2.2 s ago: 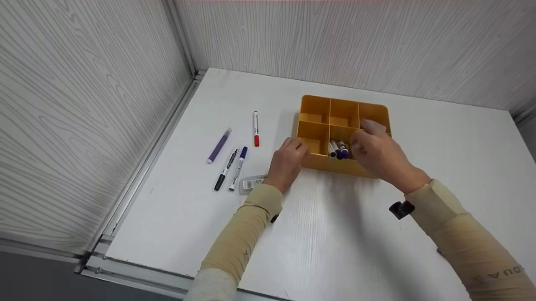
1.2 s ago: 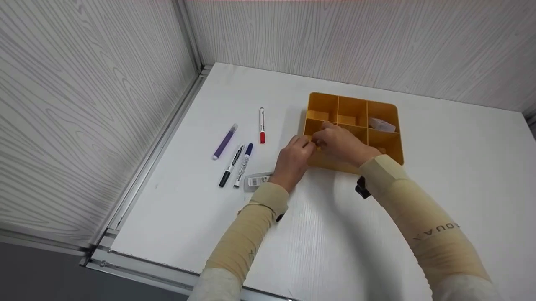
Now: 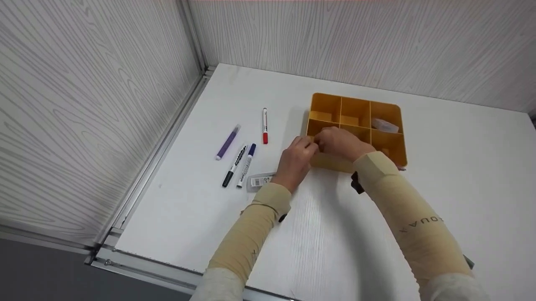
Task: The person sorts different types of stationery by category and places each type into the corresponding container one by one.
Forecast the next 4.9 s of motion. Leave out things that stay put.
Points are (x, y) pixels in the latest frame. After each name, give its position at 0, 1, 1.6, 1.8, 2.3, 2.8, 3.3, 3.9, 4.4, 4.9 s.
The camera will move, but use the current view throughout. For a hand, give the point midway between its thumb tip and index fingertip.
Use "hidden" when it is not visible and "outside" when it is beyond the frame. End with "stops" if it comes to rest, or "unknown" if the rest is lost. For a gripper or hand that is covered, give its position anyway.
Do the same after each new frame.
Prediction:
dark gray eraser: hidden (459, 259) (459, 259) (459, 259) (459, 259) hidden hidden hidden (450, 221) (440, 199)
right hand: (312, 146) (381, 147) (421, 175) (433, 185) (442, 216) (440, 237) (443, 245) (440, 239) (433, 219) (424, 197)

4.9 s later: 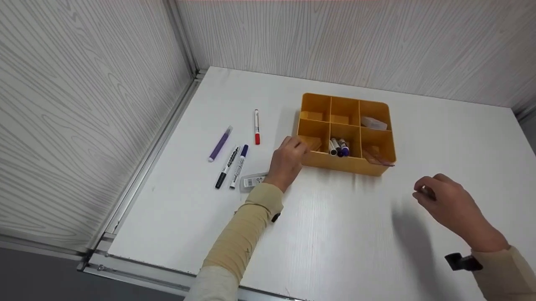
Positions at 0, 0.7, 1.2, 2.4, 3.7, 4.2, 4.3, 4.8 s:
dark gray eraser: (427, 192) (379, 161) (342, 145) (310, 146) hidden hidden hidden hidden
right hand: (413, 192) (369, 157) (337, 141) (305, 148) (325, 133) (376, 139) (385, 139) (379, 157)

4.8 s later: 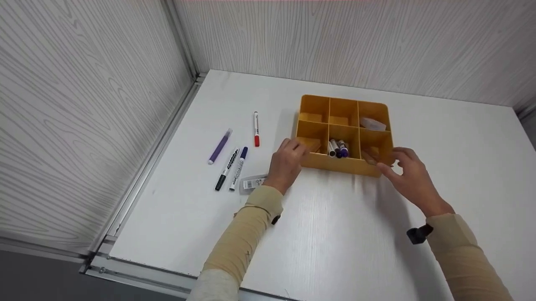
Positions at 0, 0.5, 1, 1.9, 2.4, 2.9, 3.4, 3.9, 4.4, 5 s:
clear plastic case with white label: (255, 183) (255, 183) (255, 183) (255, 183) (255, 183) (275, 183) (276, 181) (275, 178) (269, 162) (281, 132)
left hand: (300, 149) (300, 148) (302, 149) (274, 165) (254, 184) (249, 182) (249, 180) (250, 178) (244, 165) (252, 137)

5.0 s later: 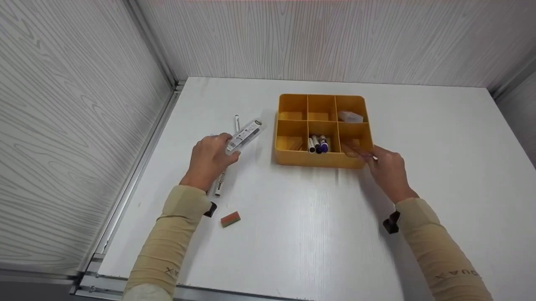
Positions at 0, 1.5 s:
clear plastic case with white label: (245, 135) (333, 102)
left hand: (231, 141) (315, 105)

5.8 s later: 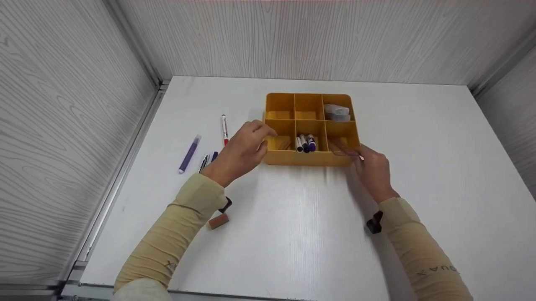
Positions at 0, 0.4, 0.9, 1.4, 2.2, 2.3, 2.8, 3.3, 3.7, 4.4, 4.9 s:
brown and green eraser: (219, 221) (219, 221) (219, 221) hidden hidden hidden (234, 209) (245, 183) (259, 157) (282, 137) (285, 137)
left hand: (268, 136) (250, 152) (240, 177) (234, 208) (224, 215) (223, 215) (231, 207) (241, 182) (254, 157) (282, 135) (284, 136)

